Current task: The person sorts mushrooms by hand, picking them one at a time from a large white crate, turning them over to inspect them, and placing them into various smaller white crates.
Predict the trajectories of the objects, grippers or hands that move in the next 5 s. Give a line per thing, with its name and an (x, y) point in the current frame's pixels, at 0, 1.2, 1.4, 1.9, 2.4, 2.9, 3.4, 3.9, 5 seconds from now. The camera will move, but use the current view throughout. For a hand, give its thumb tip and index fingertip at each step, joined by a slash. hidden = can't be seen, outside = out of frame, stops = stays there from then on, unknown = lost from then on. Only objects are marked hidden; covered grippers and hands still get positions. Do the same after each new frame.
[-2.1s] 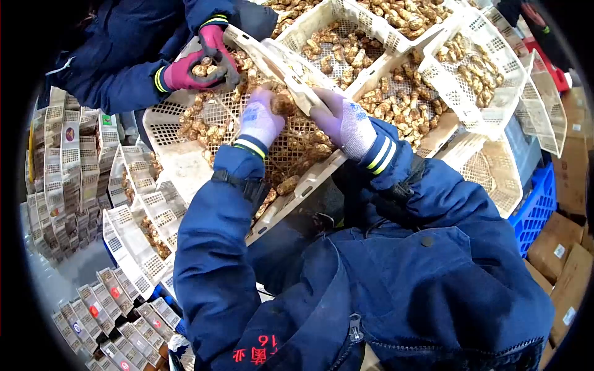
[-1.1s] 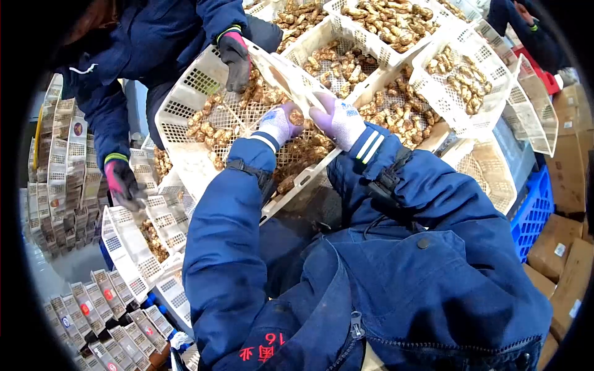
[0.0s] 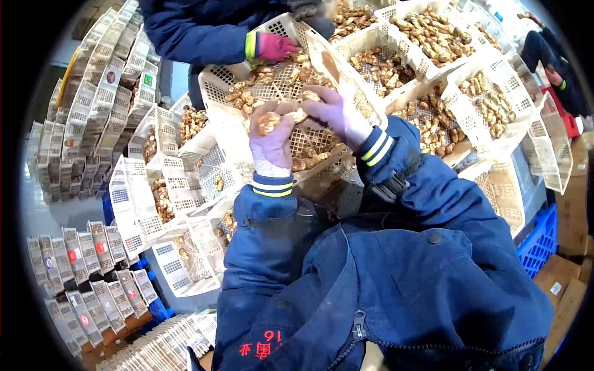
round brown-capped mushroom: (271, 122) (270, 134) (278, 132) (188, 172) hidden hidden hidden hidden hidden
small brown mushroom: (311, 96) (293, 109) (296, 112) hidden hidden hidden hidden hidden hidden
pale-stemmed mushroom: hidden hidden hidden hidden (237, 154) (290, 127) (302, 118) (291, 116) (287, 123)
left hand: (289, 120)/(276, 103) (286, 128)/(273, 124) (290, 132)/(281, 123) (190, 172)/(186, 170) (229, 142)/(236, 127) (305, 135)/(290, 115) (291, 126)/(316, 139) (297, 131)/(292, 131) (285, 130)/(281, 121)
right hand: (305, 108)/(302, 96) (302, 118)/(292, 100) (301, 118)/(292, 102) (299, 114)/(290, 112) (296, 119)/(288, 114) (296, 123)/(288, 114) (310, 107)/(294, 101) (304, 113)/(292, 103) (304, 112)/(290, 103)

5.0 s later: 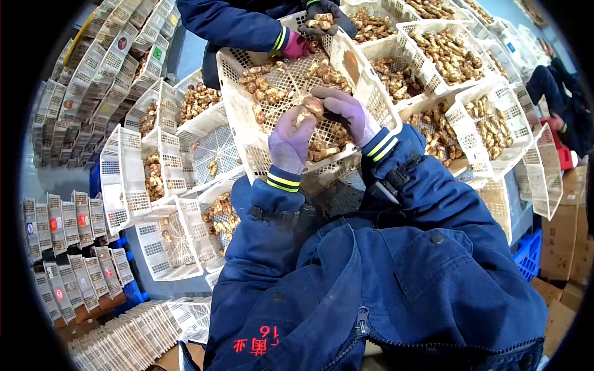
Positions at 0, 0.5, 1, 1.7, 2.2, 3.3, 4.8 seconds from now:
large white perforated crate: (302, 96) (302, 96) (302, 96) (302, 96) (305, 100) (315, 84) (303, 103)
pale-stemmed mushroom: (310, 109) (310, 115) (208, 159) hidden hidden hidden hidden
left hand: (307, 116)/(302, 107) (298, 111)/(319, 124) (212, 169)/(220, 167) (169, 140)/(179, 142) (279, 72)/(277, 70) (353, 153)/(360, 143) (293, 109)/(305, 112)
right hand: (331, 101)/(316, 91) (325, 111)/(310, 98) (323, 108)/(312, 100) (327, 102)/(313, 98) (375, 90)/(376, 72) (379, 88)/(380, 73) (329, 103)/(324, 98)

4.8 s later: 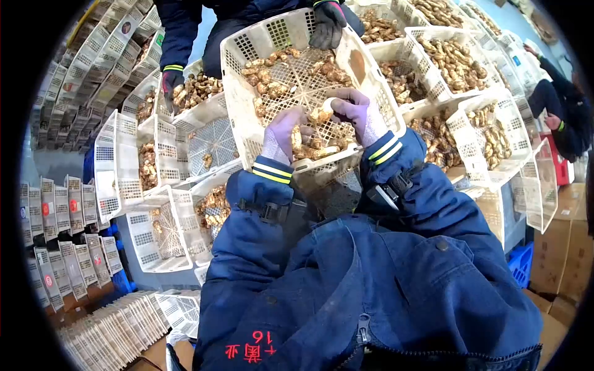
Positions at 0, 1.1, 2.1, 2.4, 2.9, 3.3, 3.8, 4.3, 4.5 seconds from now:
thick brown-capped mushroom: (322, 113) (294, 89) (306, 123) (305, 133) (306, 138) (307, 138) (302, 137) (295, 138) (294, 139)
stout cream mushroom: hidden hidden hidden hidden hidden hidden (195, 206) (180, 210) (176, 204)
left hand: (297, 104)/(308, 109) (285, 103)/(306, 103) (222, 173)/(225, 159) (204, 232)/(205, 230) (249, 228)/(249, 228) (243, 224)/(242, 225) (186, 212)/(189, 206) (168, 214)/(170, 205) (163, 214)/(165, 203)
right hand: (335, 101)/(329, 95) (311, 91)/(295, 96) (305, 135)/(303, 119) (305, 144)/(305, 128) (306, 146)/(304, 132) (308, 148)/(305, 133) (302, 147)/(301, 132) (296, 148)/(297, 132) (294, 149)/(297, 131)

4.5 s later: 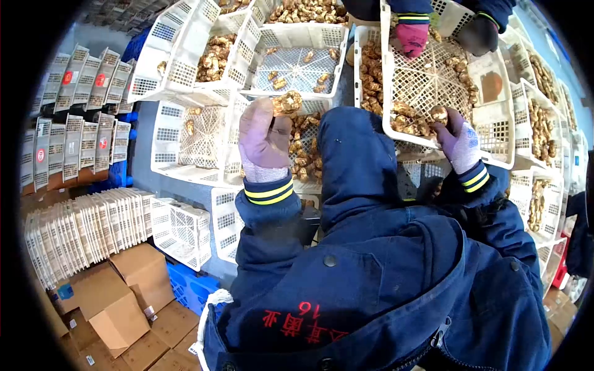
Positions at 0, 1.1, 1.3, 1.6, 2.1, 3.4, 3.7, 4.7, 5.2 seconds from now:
thick brown-capped mushroom: (439, 115) (439, 116) (439, 117) (438, 116) (445, 114) (496, 114) (489, 109) (480, 112) (478, 109)
stout cream mushroom: (286, 103) (301, 99) (329, 138) (341, 126) (354, 137) (472, 117) (470, 116) (467, 114) (467, 111)
left hand: (261, 107)/(266, 95) (268, 102)/(278, 66) (311, 104)/(327, 94) (310, 96)/(345, 92) (343, 94)/(372, 129) (479, 105)/(479, 98) (475, 105)/(475, 94) (481, 108)/(482, 101) (459, 72)/(483, 95)
right hand: (437, 124)/(443, 109) (439, 126)/(445, 110) (439, 127)/(443, 110) (438, 126)/(443, 110) (444, 125)/(444, 110) (503, 127)/(490, 109) (489, 122)/(493, 104) (497, 121)/(491, 109) (489, 121)/(484, 111)

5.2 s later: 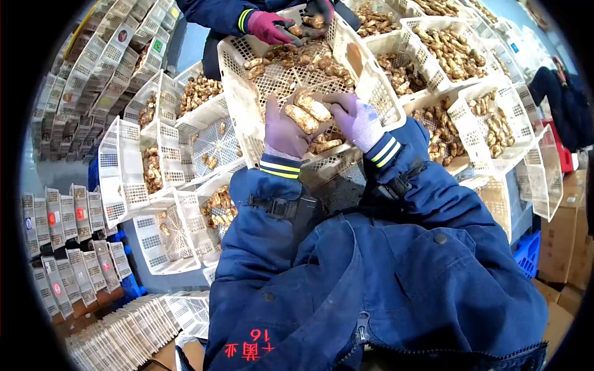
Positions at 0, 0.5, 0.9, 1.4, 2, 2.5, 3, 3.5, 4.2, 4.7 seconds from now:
large white perforated crate: (304, 88) (304, 88) (304, 88) (304, 88) (304, 88) (302, 101) (306, 93) stops
thick brown-capped mushroom: (314, 106) (324, 117) (370, 109) (426, 103) hidden hidden hidden hidden hidden hidden
stout cream mushroom: (302, 118) (316, 128) (320, 102) (409, 98) hidden hidden hidden hidden hidden hidden
thick white-stemmed mushroom: hidden hidden hidden hidden hidden hidden (286, 144) (322, 104) (403, 82) hidden
left hand: (270, 96)/(312, 89) (322, 115)/(323, 98) (329, 104)/(326, 90) (381, 63)/(394, 55) (411, 93)/(411, 83) (281, 83)/(278, 75) (285, 150)/(285, 142) (323, 97)/(327, 100) (307, 125)/(303, 111) (309, 153)/(329, 132)
right hand: (331, 107)/(327, 100) (335, 122)/(336, 96) (340, 119)/(342, 90) (400, 128)/(404, 108) (439, 113)/(434, 101) (395, 82)/(389, 73) (379, 84)/(378, 75) (379, 83)/(377, 75) (406, 96)/(406, 77) (374, 103)/(368, 84)

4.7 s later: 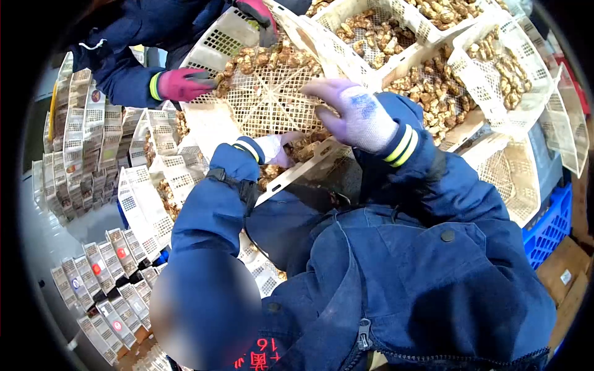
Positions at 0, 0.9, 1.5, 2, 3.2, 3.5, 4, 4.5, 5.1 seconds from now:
short tan mushroom: hidden (300, 145) (268, 135) (171, 208) hidden hidden hidden hidden hidden
long cream mushroom: hidden (276, 163) (244, 182) hidden (246, 153) (251, 143) hidden hidden hidden
large wide-capped mushroom: hidden hidden hidden hidden hidden hidden (252, 145) (277, 119) (267, 123)
left hand: (288, 168)/(306, 135) (292, 153)/(301, 134) (248, 154)/(256, 129) (239, 142)/(239, 127) (241, 146)/(240, 130) (226, 142)/(240, 133) (207, 150)/(239, 133) (213, 145)/(239, 132) (214, 144)/(244, 130)
right hand: (325, 110)/(311, 89) (317, 119)/(314, 104) (274, 144)/(269, 139) (187, 181)/(175, 139) (265, 144)/(265, 141) (291, 206)/(280, 198) (269, 160)/(269, 154) (297, 119)/(286, 126) (281, 128)/(280, 134)

